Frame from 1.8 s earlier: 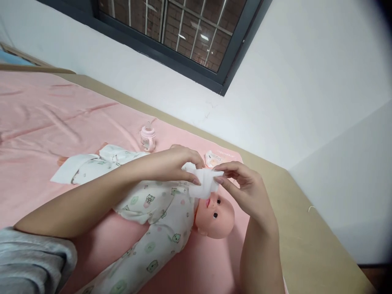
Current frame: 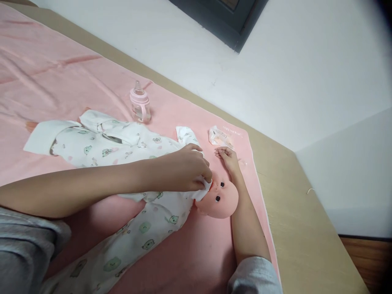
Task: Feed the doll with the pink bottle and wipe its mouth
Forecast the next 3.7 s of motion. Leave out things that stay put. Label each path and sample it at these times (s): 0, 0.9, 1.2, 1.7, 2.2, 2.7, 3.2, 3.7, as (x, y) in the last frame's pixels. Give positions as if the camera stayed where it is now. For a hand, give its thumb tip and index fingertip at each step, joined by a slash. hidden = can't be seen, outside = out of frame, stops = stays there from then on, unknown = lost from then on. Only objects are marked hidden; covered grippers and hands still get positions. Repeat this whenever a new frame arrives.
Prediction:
white wipe: (203, 190) (204, 181) (204, 180) (206, 178) (205, 187) (206, 184) (204, 185) (201, 187)
left hand: (202, 180)/(196, 190) (202, 171)/(199, 182) (201, 169)/(200, 181) (197, 166)/(206, 179) (197, 174)/(214, 188) (197, 171)/(212, 185) (199, 174)/(211, 186) (200, 183)/(203, 193)

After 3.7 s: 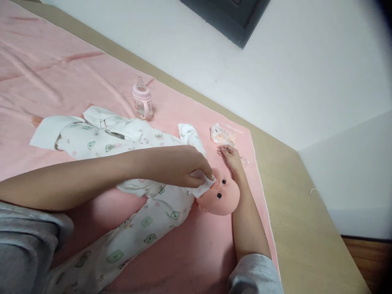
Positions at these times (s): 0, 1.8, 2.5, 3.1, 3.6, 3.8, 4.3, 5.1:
white wipe: (202, 184) hidden (209, 176) (210, 179) (212, 156) (206, 134) (192, 126) (221, 135)
right hand: (221, 147)/(219, 148) (221, 147)/(219, 148) (221, 148)/(219, 148) (221, 148)/(219, 148) (221, 148)/(219, 148) (227, 146)/(226, 144) (199, 137)/(203, 117) (231, 133)/(225, 131)

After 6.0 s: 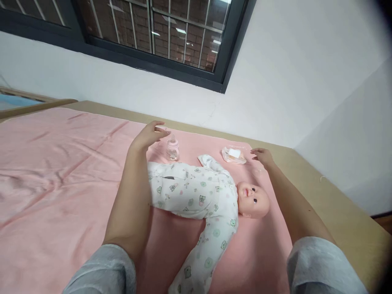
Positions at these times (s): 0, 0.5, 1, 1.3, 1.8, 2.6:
pink baby bottle: (173, 149) (174, 148) (173, 149) (173, 148) (186, 138) (234, 156)
clear bottle cap: (258, 167) (258, 167) (258, 170) (258, 171) (257, 168) (257, 152)
left hand: (170, 135)/(165, 124) (168, 152)/(173, 142) (176, 147)/(174, 143) (176, 146)/(173, 142) (190, 142)/(187, 129) (238, 165)/(240, 142)

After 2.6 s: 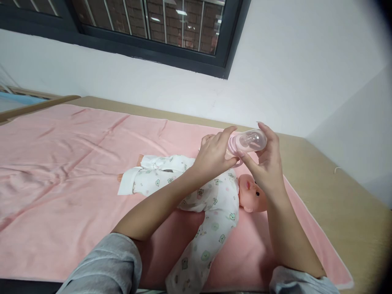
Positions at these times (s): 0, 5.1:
pink baby bottle: (233, 147) (271, 158)
clear bottle cap: (254, 141) (281, 150)
right hand: (240, 156)/(260, 123) (270, 158)/(285, 154)

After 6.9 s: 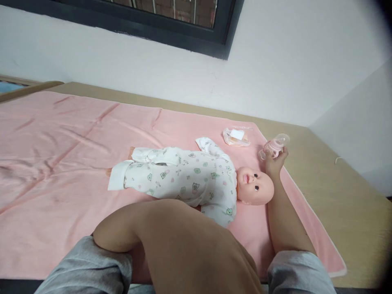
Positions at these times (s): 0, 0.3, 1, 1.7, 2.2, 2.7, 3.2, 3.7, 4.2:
pink baby bottle: (271, 149) (272, 149) (247, 136) (226, 145) (211, 133) (176, 123) (167, 133) (167, 133) hidden
clear bottle cap: (282, 140) (282, 140) (273, 113) (251, 141) (297, 126) (264, 156) (261, 158) (264, 157) (268, 157)
left hand: outside outside (236, 155)/(233, 117) (221, 157)/(231, 120) (203, 142)/(218, 120) (177, 129)/(178, 113) (170, 131)/(167, 126) (169, 135)/(166, 130) (207, 136)/(204, 113)
right hand: (266, 151)/(283, 146) (267, 148)/(284, 145) (243, 145)/(258, 117) (231, 152)/(246, 122) (267, 135)/(293, 110) (260, 156)/(268, 148) (260, 154)/(270, 150) (260, 154)/(270, 150) (269, 150)/(272, 147)

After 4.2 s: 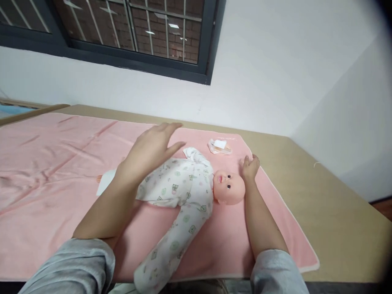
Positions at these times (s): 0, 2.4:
baby doll in white pajamas: (173, 182) (175, 191)
left hand: (181, 143)/(179, 126) (241, 164)/(237, 177)
right hand: (247, 157)/(251, 154) (223, 181)/(221, 199)

